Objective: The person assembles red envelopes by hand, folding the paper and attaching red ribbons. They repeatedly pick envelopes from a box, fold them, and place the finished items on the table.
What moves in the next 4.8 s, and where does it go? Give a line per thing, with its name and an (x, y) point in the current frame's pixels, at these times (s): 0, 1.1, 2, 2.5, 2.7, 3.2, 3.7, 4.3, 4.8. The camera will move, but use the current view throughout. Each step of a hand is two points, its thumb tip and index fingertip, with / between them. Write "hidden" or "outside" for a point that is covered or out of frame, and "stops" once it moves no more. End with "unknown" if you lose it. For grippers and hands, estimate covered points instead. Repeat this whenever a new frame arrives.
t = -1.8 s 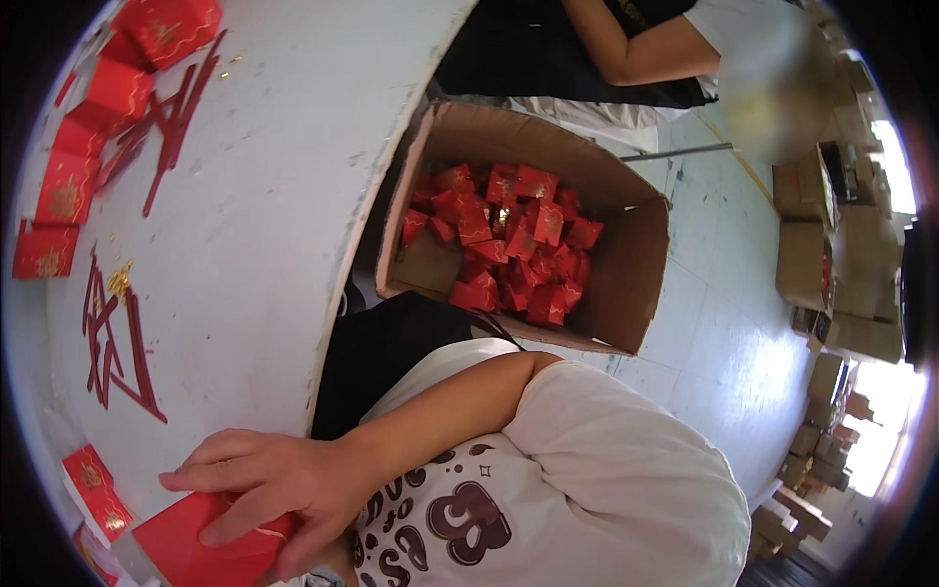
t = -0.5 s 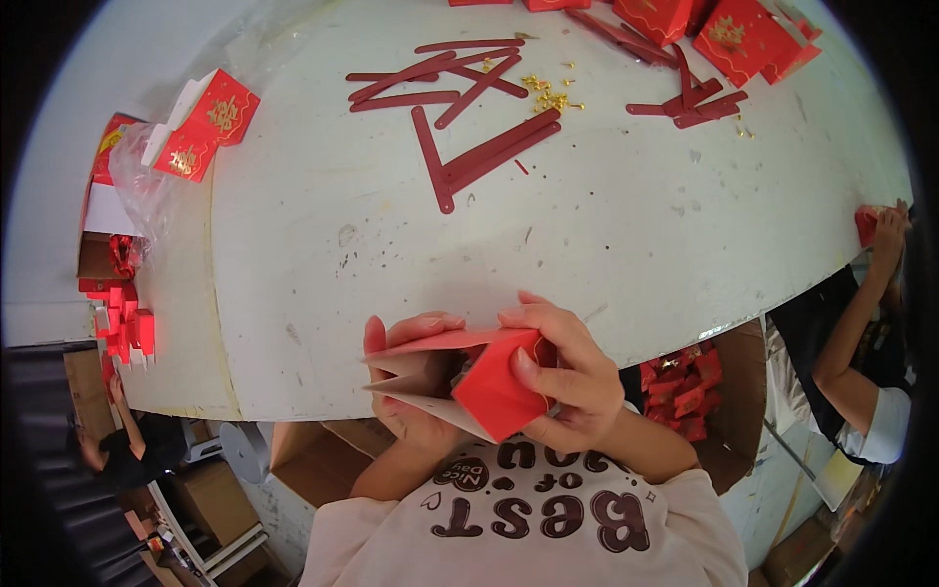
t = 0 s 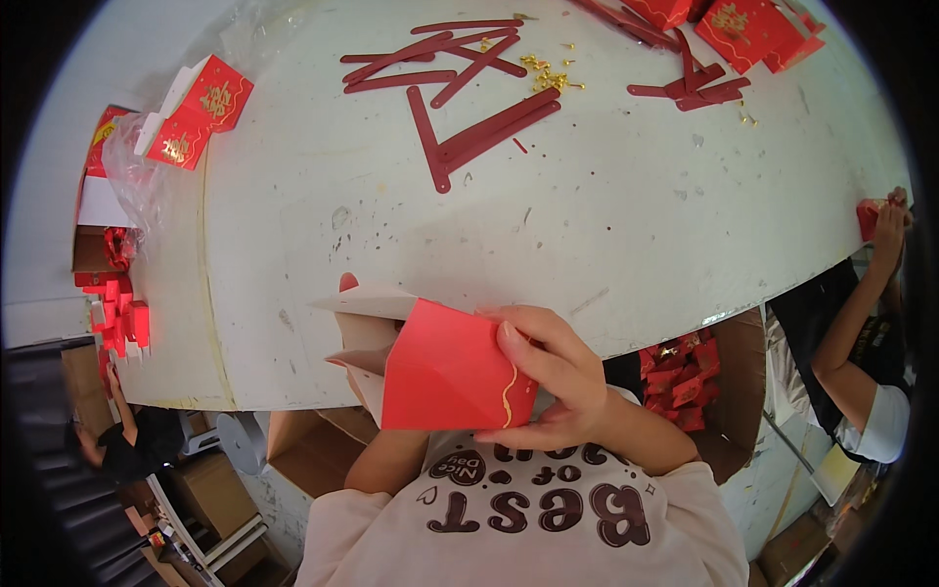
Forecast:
red paper gift box with gold print: (440, 367) (513, 347) (491, 337) (457, 296) (460, 290) (460, 294) (471, 275) (456, 281) (477, 260)
dark red handle strap: (475, 68) (475, 68) (475, 68) (475, 68) (471, 74) (473, 42) (492, 86) (533, 351) (519, 364)
left hand: (343, 371)/(364, 279) (471, 382)/(455, 375) (460, 344)/(474, 348) (442, 331)/(443, 320) (446, 320)/(443, 305) (452, 311)/(448, 293) (450, 268)/(447, 244) (456, 282)/(452, 256) (457, 288)/(458, 259)
right hand: (482, 425)/(480, 355) (546, 365)/(546, 335) (516, 346)/(519, 332) (574, 137)/(561, 120) (515, 44)/(502, 42) (524, 52)/(525, 50) (484, 185)/(445, 137) (481, 195)/(447, 181) (505, 38)/(502, 36)

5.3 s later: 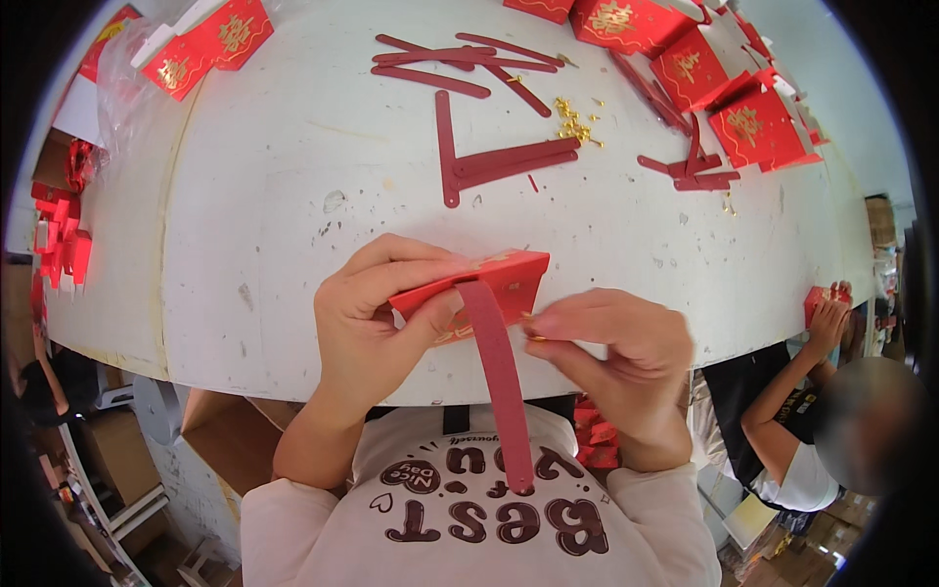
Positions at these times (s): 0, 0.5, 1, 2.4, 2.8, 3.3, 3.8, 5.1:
red paper gift box with gold print: (481, 291) (481, 292) (491, 299) (505, 296) (480, 293) (490, 289) (483, 289) (481, 296)
dark red handle strap: (502, 382) (546, 365) (557, 383) (549, 207) (555, 314) (546, 346) (513, 364) (512, 356)
small gold fastener pin: (531, 332) (517, 327) (503, 322) (515, 332) (506, 307) (511, 317) (509, 317) (501, 330)
left hand: (453, 296)/(469, 264) (463, 293)/(479, 266) (479, 323)/(486, 302) (504, 335)/(490, 322) (511, 343)/(498, 330) (504, 338)/(491, 325) (497, 341)/(490, 330) (488, 347)/(483, 324)
right hand: (536, 342)/(540, 322) (499, 316)/(503, 292) (502, 309)/(528, 285) (585, 243)/(575, 196) (547, 300)/(528, 272) (565, 330)/(524, 304) (538, 375)/(518, 302) (526, 350)/(517, 313)

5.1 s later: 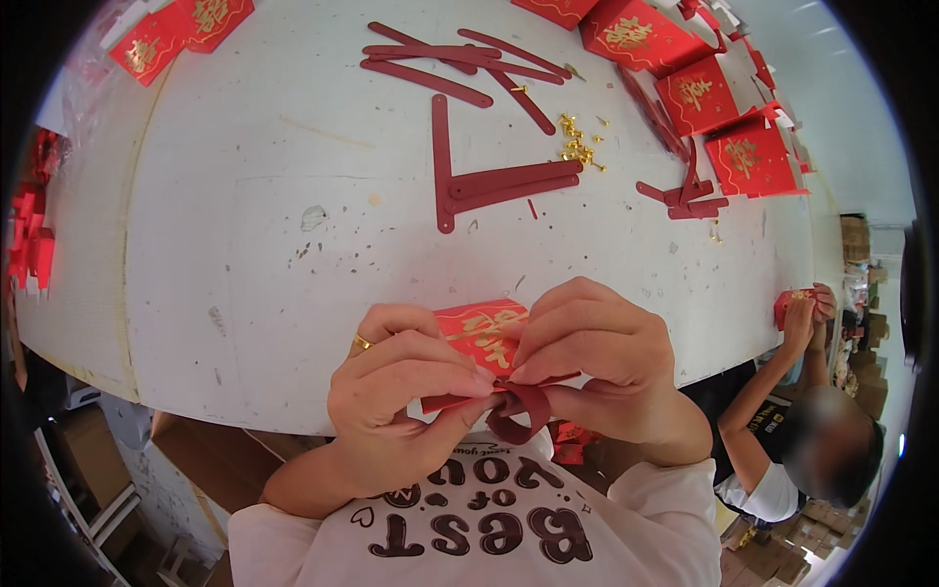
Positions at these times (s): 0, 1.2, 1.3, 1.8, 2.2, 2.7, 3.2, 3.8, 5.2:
red paper gift box with gold print: (481, 345) (512, 364) (531, 384) hidden hidden hidden hidden hidden hidden
red paper gift box with gold print: (214, 18) (214, 18) (214, 18) (194, 13) (445, 365) (492, 403) (488, 408) (539, 391) (515, 410)
dark red handle strap: (519, 420) (573, 402) (625, 401) hidden hidden hidden hidden hidden hidden
left hand: (485, 394)/(488, 382) (512, 400)/(520, 377) (511, 404)/(536, 357) (180, 24)/(171, 11) (387, 406)/(393, 381) (443, 469)/(438, 349) (448, 476)/(445, 382) (492, 476)/(492, 385) (470, 404)/(500, 386)
right hand: (523, 397)/(521, 369) (549, 388)/(542, 361) (585, 406)/(601, 374) (636, 445)/(646, 452) (468, 443)/(526, 314) (503, 457)/(539, 387) (505, 445)/(521, 433) (583, 447)/(586, 369) (534, 416)/(552, 418)

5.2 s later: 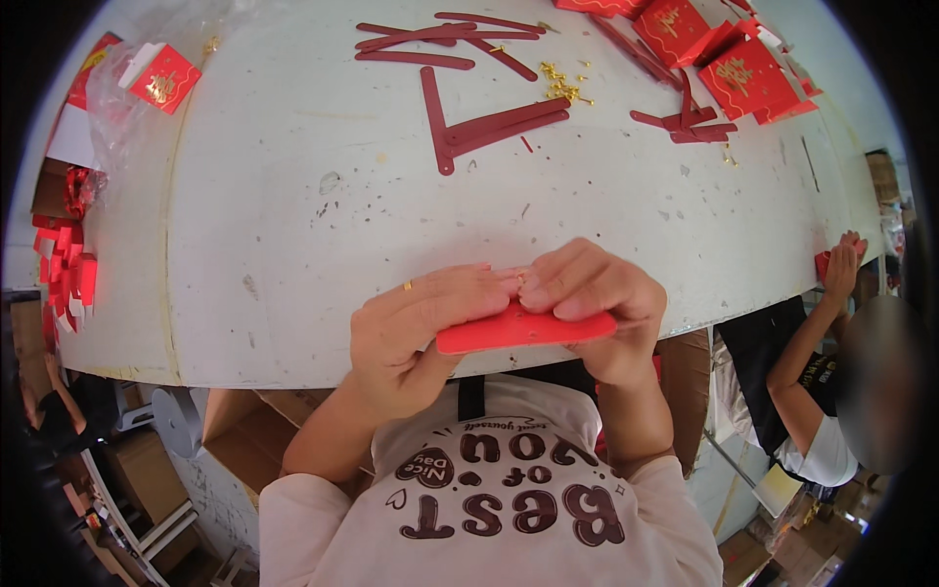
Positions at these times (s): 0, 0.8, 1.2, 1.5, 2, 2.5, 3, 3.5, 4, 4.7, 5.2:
red paper gift box with gold print: (524, 320) (504, 306) (456, 255) (450, 250) (463, 256) (457, 244) (451, 252) (426, 293) (484, 256) stops
dark red handle strap: (508, 119) (508, 119) (508, 119) (505, 128) (490, 131) (486, 129) (565, 70) (546, 343) (466, 376) (425, 368) (438, 362)
dark red handle strap: hidden hidden hidden (509, 148) (501, 152) (502, 125) (498, 137) stops
dark red handle strap: (509, 134) (509, 134) (509, 134) (509, 134) (490, 154) (496, 169) (506, 160) stops
left hand: (476, 317)/(501, 289) (488, 330)/(496, 314) (438, 302)/(443, 285) (445, 305)/(443, 280) (454, 292)/(453, 270) (462, 298)/(460, 274) (456, 282)/(455, 259) (458, 271)/(461, 240) (457, 273)/(460, 253) (451, 277)/(456, 248) (447, 278)/(452, 251)
right hand: (546, 326)/(560, 318) (533, 329)/(579, 287) (553, 97)/(545, 85) (568, 133)/(563, 121) (553, 156)/(546, 142) (539, 150)/(555, 141) (568, 89)/(542, 109) (528, 246)/(506, 232) (627, 87)/(619, 75) (528, 334)/(515, 319) (489, 298)/(479, 280)

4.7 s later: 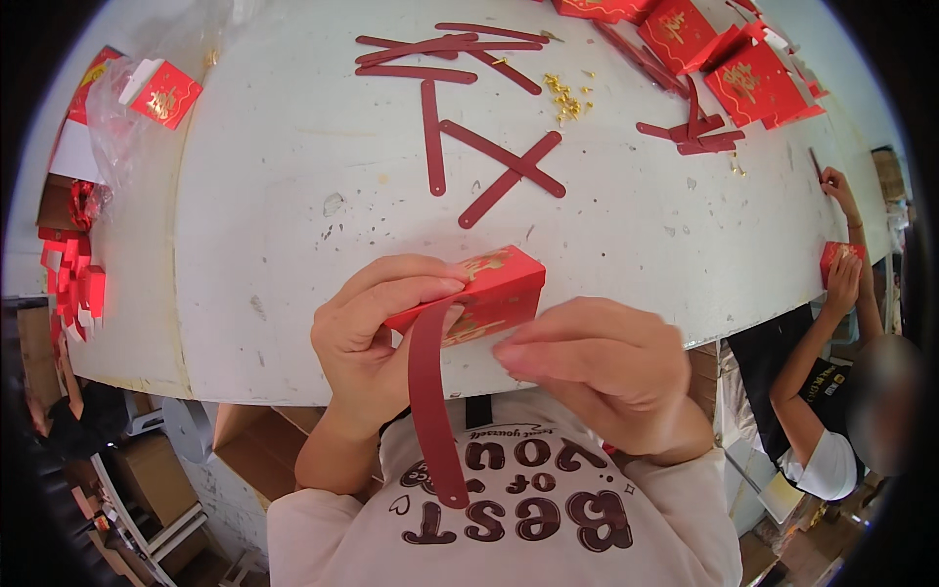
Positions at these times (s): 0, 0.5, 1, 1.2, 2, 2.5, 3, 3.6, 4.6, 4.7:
red paper gift box with gold print: (484, 293) (482, 291) (485, 303) (454, 309) (458, 308) (474, 312) (470, 306) (484, 305) stops
dark red handle strap: (428, 399) (440, 393) (416, 425) (388, 219) (397, 231) (416, 217) (510, 387) (575, 259) (522, 154) (431, 223)
left hand: (453, 307)/(457, 281) (450, 307)/(453, 283) (447, 316)/(452, 276) (388, 184)/(349, 71) (347, 177)/(346, 131) (453, 331)/(458, 307) (451, 309)/(465, 284) (449, 315)/(457, 292) (461, 304)/(459, 289) (463, 304)/(468, 289)
right hand: (528, 365)/(514, 354) (491, 326)/(480, 313) (472, 334)/(483, 307) (476, 333)/(490, 314) (478, 333)/(490, 311) (495, 328)/(463, 307) (513, 324)/(492, 320) (649, 177)/(648, 164) (616, 212)/(625, 189) (569, 299)/(569, 263)

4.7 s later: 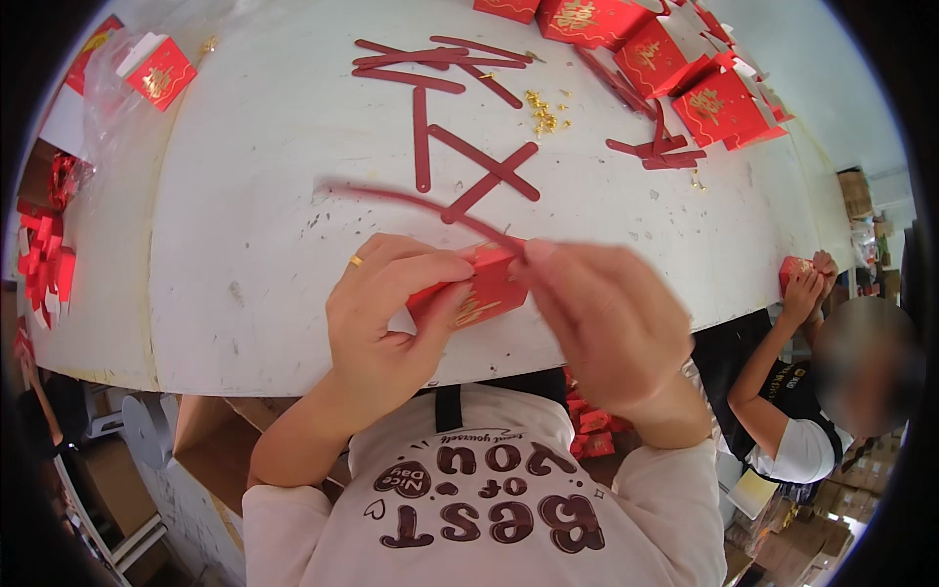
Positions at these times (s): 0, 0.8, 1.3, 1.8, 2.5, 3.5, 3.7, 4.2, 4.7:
red paper gift box with gold print: (478, 285) (479, 283) (476, 280) (479, 277) (486, 278) (492, 294) (495, 292) (489, 306) (512, 304)
dark red handle strap: (428, 208) (377, 197) (394, 188) (380, 217) (465, 240) (505, 271) (560, 439) (523, 235) (540, 262)
small gold fastener pin: hidden hidden (485, 298) (468, 291) (491, 305) hidden hidden (513, 331) (517, 341)
left hand: (452, 287)/(461, 269) (455, 270)/(459, 257) (455, 270)/(456, 255) (428, 268)/(435, 264) (459, 294)/(456, 269) (481, 325)/(482, 299) (480, 324)/(482, 307) (503, 339)/(493, 315) (505, 338)/(493, 325)
right hand: (552, 280)/(556, 243) (521, 324)/(518, 308) (477, 314)/(491, 295) (471, 310)/(489, 293) (490, 314)/(505, 300) (520, 334)/(527, 313) (514, 340)/(523, 324) (521, 354)/(528, 320) (536, 208)/(516, 180)

